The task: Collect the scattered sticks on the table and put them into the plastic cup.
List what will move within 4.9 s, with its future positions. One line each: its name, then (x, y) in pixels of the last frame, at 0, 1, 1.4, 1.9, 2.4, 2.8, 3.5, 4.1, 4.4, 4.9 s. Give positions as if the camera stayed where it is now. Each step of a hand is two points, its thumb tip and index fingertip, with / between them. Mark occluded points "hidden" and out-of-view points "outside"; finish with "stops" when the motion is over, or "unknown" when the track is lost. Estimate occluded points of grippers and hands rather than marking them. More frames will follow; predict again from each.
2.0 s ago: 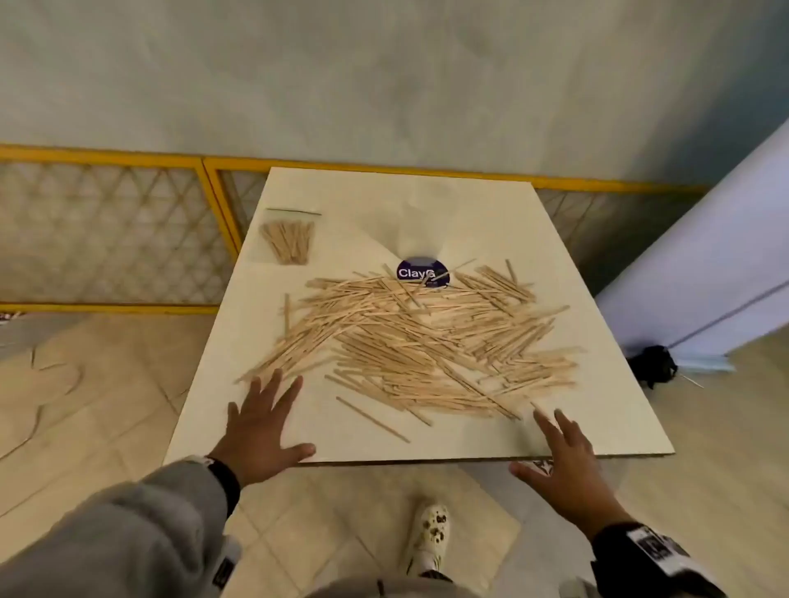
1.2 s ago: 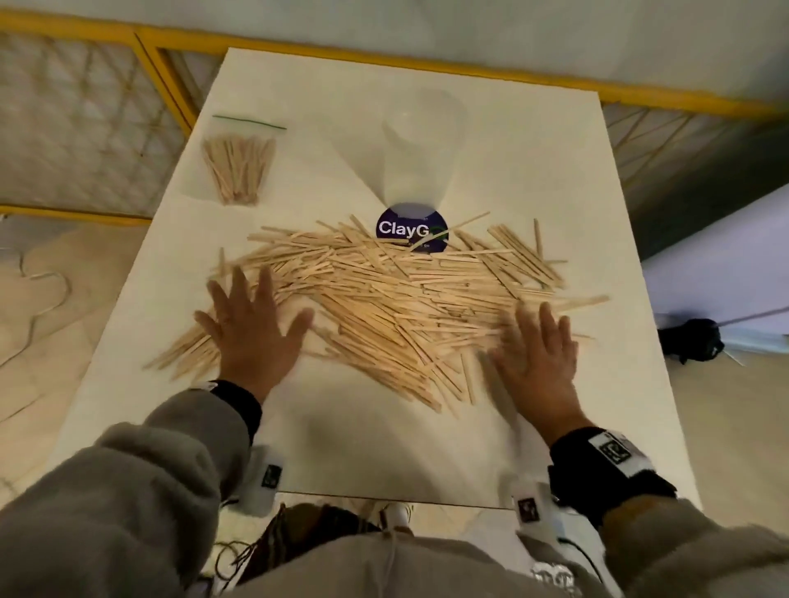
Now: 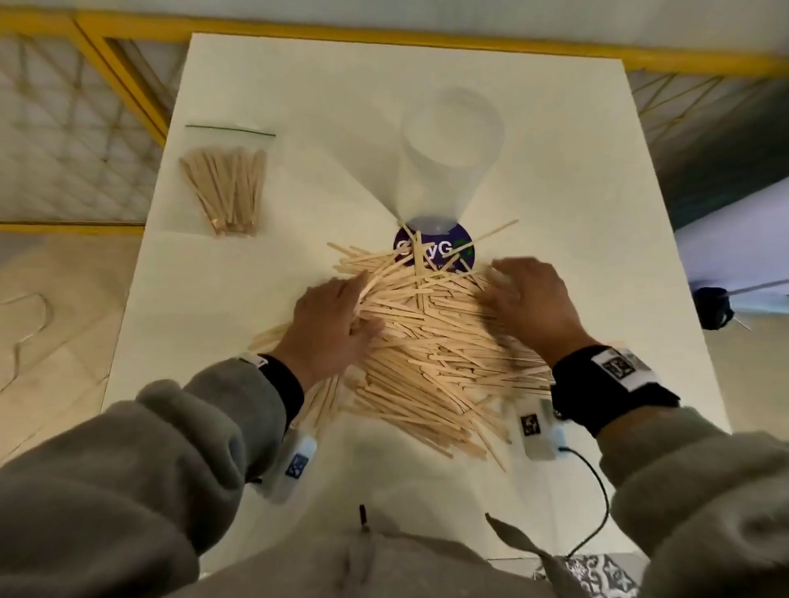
pile of loose wooden sticks: (419, 345) (430, 357) (420, 365) (419, 376) (419, 376) (419, 376) (419, 376) (419, 376) (366, 375) (376, 368)
bundle of wooden sticks: hidden (488, 308) (497, 299) (511, 233) (482, 210) (503, 179) (502, 118) (541, 18) (466, 111) (439, 188)
left hand: (383, 319)/(366, 272) (375, 313)/(368, 274) (368, 307)/(362, 272) (393, 238)/(400, 242) (466, 265)/(447, 202) (483, 274)/(491, 265) (393, 207)/(450, 236) (338, 282)/(320, 263) (340, 390)/(307, 303) (346, 367)/(340, 306)
right hand: (486, 287)/(495, 265) (501, 325)/(501, 304) (508, 325)/(515, 311) (462, 255)/(481, 251) (450, 205)/(450, 220) (467, 188)/(455, 200) (432, 134)/(458, 88) outside (429, 94)/(453, 85) (404, 332)/(420, 274)

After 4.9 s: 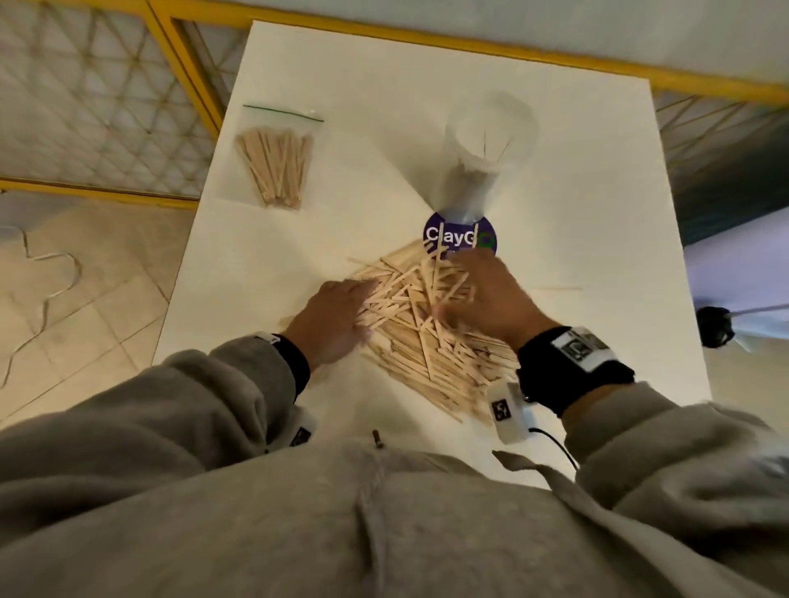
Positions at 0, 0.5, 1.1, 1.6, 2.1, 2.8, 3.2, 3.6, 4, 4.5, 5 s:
pile of loose wooden sticks: (419, 321) (411, 328) (423, 327) (456, 353) (456, 353) (456, 353) (456, 353) (456, 353) (456, 353) (456, 353) (446, 325)
bundle of wooden sticks: hidden hidden (468, 276) (497, 278) (458, 251) (451, 238) (454, 215) (447, 220) (579, 86) (504, 154) (472, 169)
left hand: (374, 335)/(372, 281) (337, 333)/(328, 301) (343, 318)/(328, 307) (381, 268)/(384, 272) (459, 244)/(457, 239) (482, 235)/(475, 222) (485, 208)/(484, 206) (496, 97)/(509, 125) (396, 223)/(435, 257) (437, 206)/(451, 242) (422, 280)/(412, 233)
right hand: (431, 307)/(448, 258) (446, 327)/(467, 251) (478, 308)/(494, 263) (496, 298)/(497, 279) (460, 255)/(449, 245) (441, 278)/(431, 254) (435, 262)/(450, 273) (422, 245)/(438, 259) (546, 51)/(542, 97) (476, 120)/(488, 142) (577, 83)/(590, 79)

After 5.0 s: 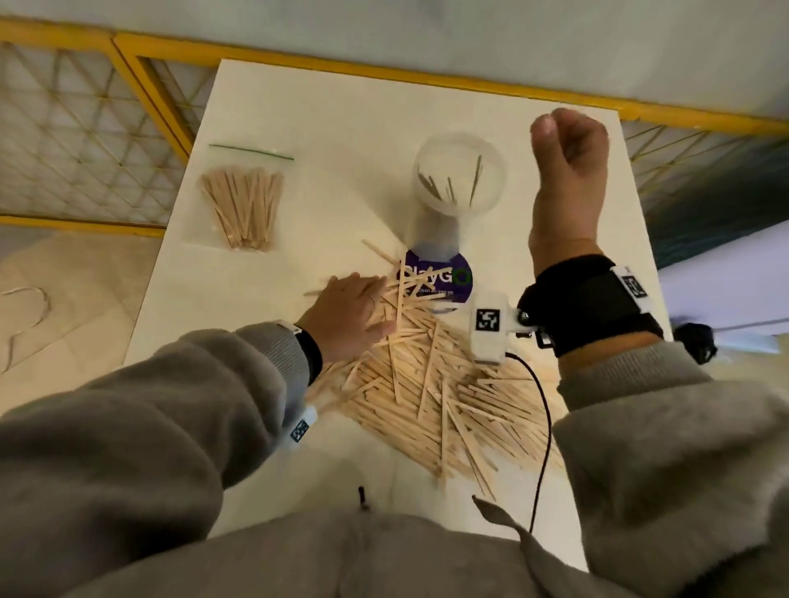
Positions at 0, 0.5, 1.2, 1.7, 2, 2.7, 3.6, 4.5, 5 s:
pile of loose wooden sticks: (419, 376) (409, 378) (407, 388) (407, 388) (407, 388) (407, 388) (407, 388) (418, 389) (431, 390)
bundle of wooden sticks: hidden hidden (464, 305) (449, 240) (458, 247) (506, 177) (547, 66) (434, 205) (434, 205)
left hand: (395, 325)/(384, 275) (366, 364)/(363, 299) (348, 314)/(353, 303) (433, 276)/(450, 262) (436, 292)/(444, 274) (413, 249)/(422, 257) (344, 234)/(342, 236) (391, 378)/(388, 317) (327, 497)/(335, 382)
right hand: (538, 133)/(551, 129) (457, 395)/(471, 326) (468, 331)/(473, 317) (409, 260)/(434, 258) (436, 223)/(436, 239) (462, 174)/(463, 178) (519, 37)/(523, 38) (480, 352)/(489, 322) (470, 512)/(516, 413)

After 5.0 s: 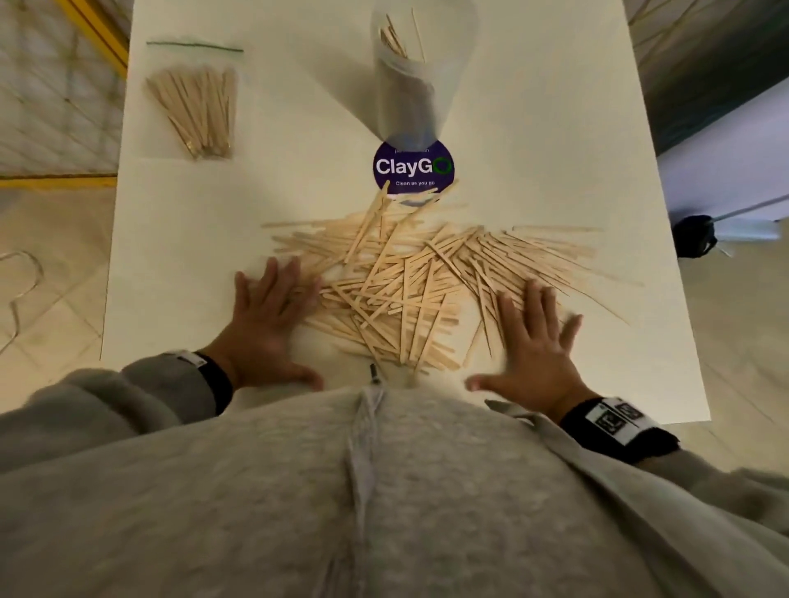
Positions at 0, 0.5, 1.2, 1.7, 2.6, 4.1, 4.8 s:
pile of loose wooden sticks: (419, 284) (428, 254) (418, 261) (419, 268) (392, 274) (392, 274) (385, 265)
bundle of wooden sticks: hidden hidden (476, 235) (473, 229) (434, 147) outside (411, 50)
left hand: (326, 382)/(321, 281) (407, 315)/(376, 217) (391, 238)/(374, 203) (382, 229)/(365, 213) (409, 176)/(414, 171) (356, 144)/(381, 171) (326, 353)/(315, 254)
right hand: (463, 383)/(504, 293) (415, 347)/(451, 257) (489, 256)/(492, 225) (477, 229)/(481, 224) (401, 113)/(404, 133) outside (421, 329)/(443, 232)

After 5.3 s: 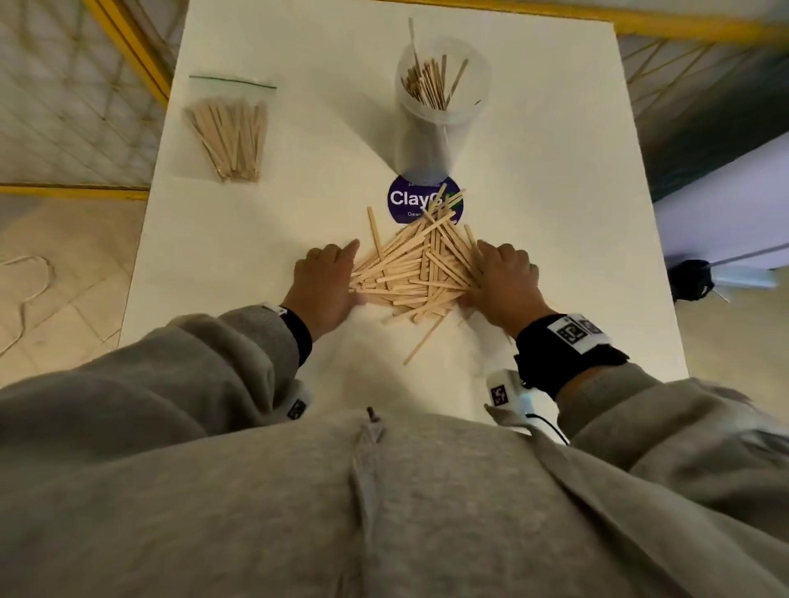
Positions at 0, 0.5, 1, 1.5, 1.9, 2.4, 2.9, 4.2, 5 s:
pile of loose wooden sticks: (417, 261) (408, 265) (388, 276) (388, 276) (388, 276) (388, 276) (388, 276) (388, 276) (415, 251)
bundle of wooden sticks: hidden (446, 251) (454, 223) (419, 195) (418, 199) (403, 186) (394, 189) outside (425, 98)
left hand: (367, 297)/(354, 239) (350, 277)/(342, 268) (320, 258)/(317, 263) (404, 243)/(414, 220) (400, 195)/(388, 190) (412, 161)/(399, 154) (371, 111)/(370, 120) (352, 158)/(376, 178) (411, 252)/(395, 212)
right hand: (459, 297)/(483, 244) (446, 289)/(463, 255) (448, 238)/(456, 237) (379, 206)/(406, 218) (393, 177)/(399, 190) (372, 212)/(375, 196) (364, 195)/(369, 201) outside (416, 56)/(423, 62)

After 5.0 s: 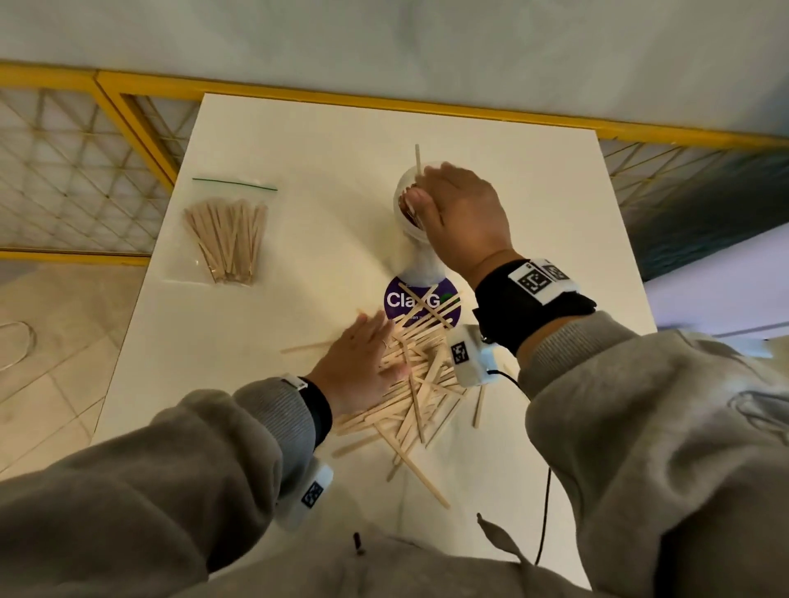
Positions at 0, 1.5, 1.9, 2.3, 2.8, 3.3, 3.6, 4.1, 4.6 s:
pile of loose wooden sticks: (413, 382) (433, 426) (434, 433) (424, 426) (412, 453) stops
bundle of wooden sticks: hidden hidden hidden hidden (440, 329) (426, 325) (418, 320) (392, 312) (413, 267)
left hand: (408, 364)/(391, 317) (392, 367)/(352, 310) (413, 431)/(389, 332) (377, 382)/(365, 348) (334, 358)/(323, 350) (401, 350)/(413, 345) (402, 347)/(400, 345) (395, 266)/(394, 282) (379, 290)/(414, 300)
right hand: (414, 188)/(420, 187) (407, 383)/(479, 348) (439, 427)/(419, 345) (437, 372)/(423, 359) (475, 347)/(457, 333) (393, 332)/(403, 341) (397, 309)/(396, 316) (359, 329)/(373, 328) (370, 251)/(396, 239)

